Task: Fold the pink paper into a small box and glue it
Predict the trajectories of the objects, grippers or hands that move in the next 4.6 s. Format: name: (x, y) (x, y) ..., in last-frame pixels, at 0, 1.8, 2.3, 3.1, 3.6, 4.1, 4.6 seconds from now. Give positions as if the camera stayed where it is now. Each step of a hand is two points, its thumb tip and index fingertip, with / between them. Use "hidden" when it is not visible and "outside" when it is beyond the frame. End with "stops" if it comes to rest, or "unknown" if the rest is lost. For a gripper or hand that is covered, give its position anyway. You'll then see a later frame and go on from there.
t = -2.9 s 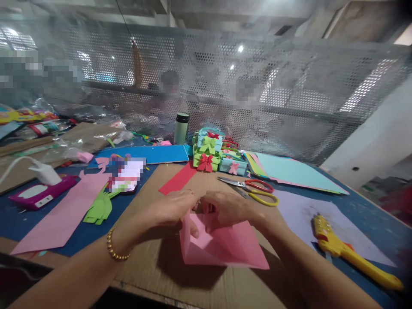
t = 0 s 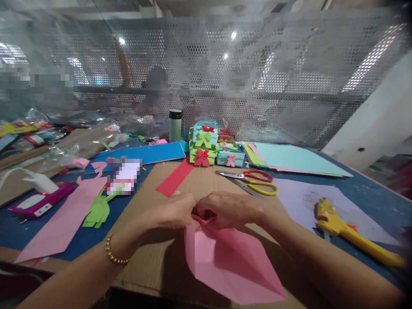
pink folded paper box: (229, 260) (224, 249) (219, 239) (213, 242) (215, 244) (228, 262) (235, 270)
left hand: (196, 228)/(195, 226) (196, 229)/(198, 222) (195, 232)/(194, 227) (191, 232)/(193, 226) (193, 234)/(193, 228) (195, 235)/(196, 231) (207, 250)/(196, 236)
right hand: (211, 225)/(205, 225) (208, 226)/(202, 219) (217, 228)/(211, 214) (219, 228)/(216, 223) (219, 230)/(215, 226) (217, 235)/(207, 232) (210, 236)/(216, 238)

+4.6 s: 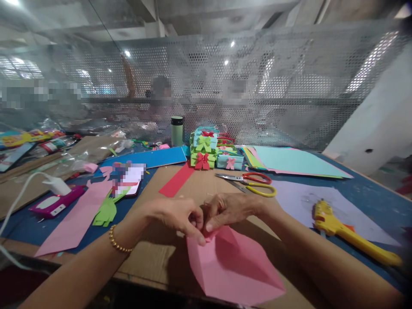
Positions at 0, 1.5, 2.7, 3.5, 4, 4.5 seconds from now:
pink folded paper box: (232, 264) (223, 260) (237, 272) (237, 238) (240, 252) (234, 257)
left hand: (205, 246)/(195, 234) (198, 239)/(202, 229) (206, 239)/(211, 241) (218, 202)/(214, 205) (214, 213)/(215, 217) (209, 222)/(218, 221)
right hand: (208, 233)/(215, 236) (228, 218)/(221, 221) (225, 217)/(209, 200) (242, 206)/(222, 189) (244, 215)/(229, 215) (233, 208)/(231, 221)

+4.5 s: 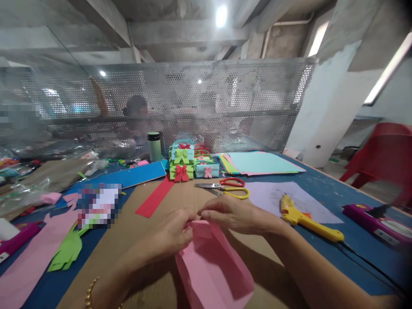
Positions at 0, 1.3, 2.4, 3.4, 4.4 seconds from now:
pink folded paper box: (212, 266) (213, 275) (214, 283) (207, 263) (215, 267)
left hand: (188, 234)/(197, 232) (187, 238)/(194, 241) (192, 237)/(189, 241) (192, 232)/(195, 197) (182, 230)/(197, 227)
right hand: (205, 216)/(206, 229) (206, 218)/(208, 224) (204, 234)/(207, 239) (215, 218)/(221, 225) (217, 224)/(224, 230)

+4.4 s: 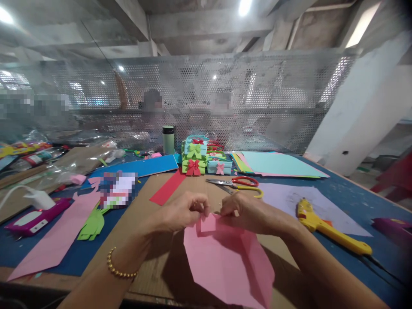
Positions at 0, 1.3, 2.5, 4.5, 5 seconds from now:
pink folded paper box: (227, 260) (229, 278) (221, 279) (207, 233) (207, 230)
left hand: (195, 221)/(210, 220) (202, 232)/(195, 236) (193, 235)/(187, 230) (198, 231)/(196, 235) unknown
right hand: (229, 220)/(237, 227) (217, 230)/(227, 238) (217, 230)/(223, 241) (223, 226)/(229, 230) unknown

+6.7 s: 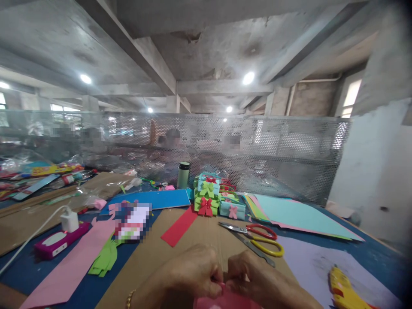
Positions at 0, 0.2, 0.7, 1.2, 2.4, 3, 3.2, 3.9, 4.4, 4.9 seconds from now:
pink folded paper box: (222, 300) (225, 302) (225, 305) outside outside outside outside outside outside outside
left hand: (215, 295)/(209, 296) (213, 294)/(205, 286) (206, 286)/(200, 282) (205, 286)/(199, 280) (211, 293)/(204, 288) (202, 287)/(195, 276) (204, 291)/(196, 279) (197, 290)/(197, 289) (201, 285)/(201, 290) (203, 282)/(200, 282)
right hand: (230, 287)/(234, 293) (231, 285)/(234, 293) (239, 284)/(239, 289) (242, 283)/(240, 286) (226, 288)/(227, 297) (234, 283)/(232, 289) (229, 288)/(226, 292) (227, 282)/(223, 293) (231, 281)/(227, 295) (221, 271)/(234, 287)

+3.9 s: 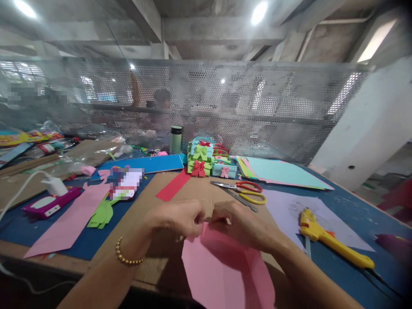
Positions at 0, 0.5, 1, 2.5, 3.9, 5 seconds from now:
pink folded paper box: (225, 268) (228, 267) (236, 266) (242, 269) (240, 275) (239, 278)
left hand: (192, 232)/(192, 231) (195, 229)/(195, 232) (197, 227)/(194, 226) (198, 225)/(194, 225) (201, 233)/(193, 233) (201, 235)/(194, 237)
right hand: (219, 225)/(214, 232) (222, 224)/(218, 234) (214, 217)/(225, 228) (212, 220)/(217, 230) (224, 227)/(230, 235) (220, 226)/(220, 233)

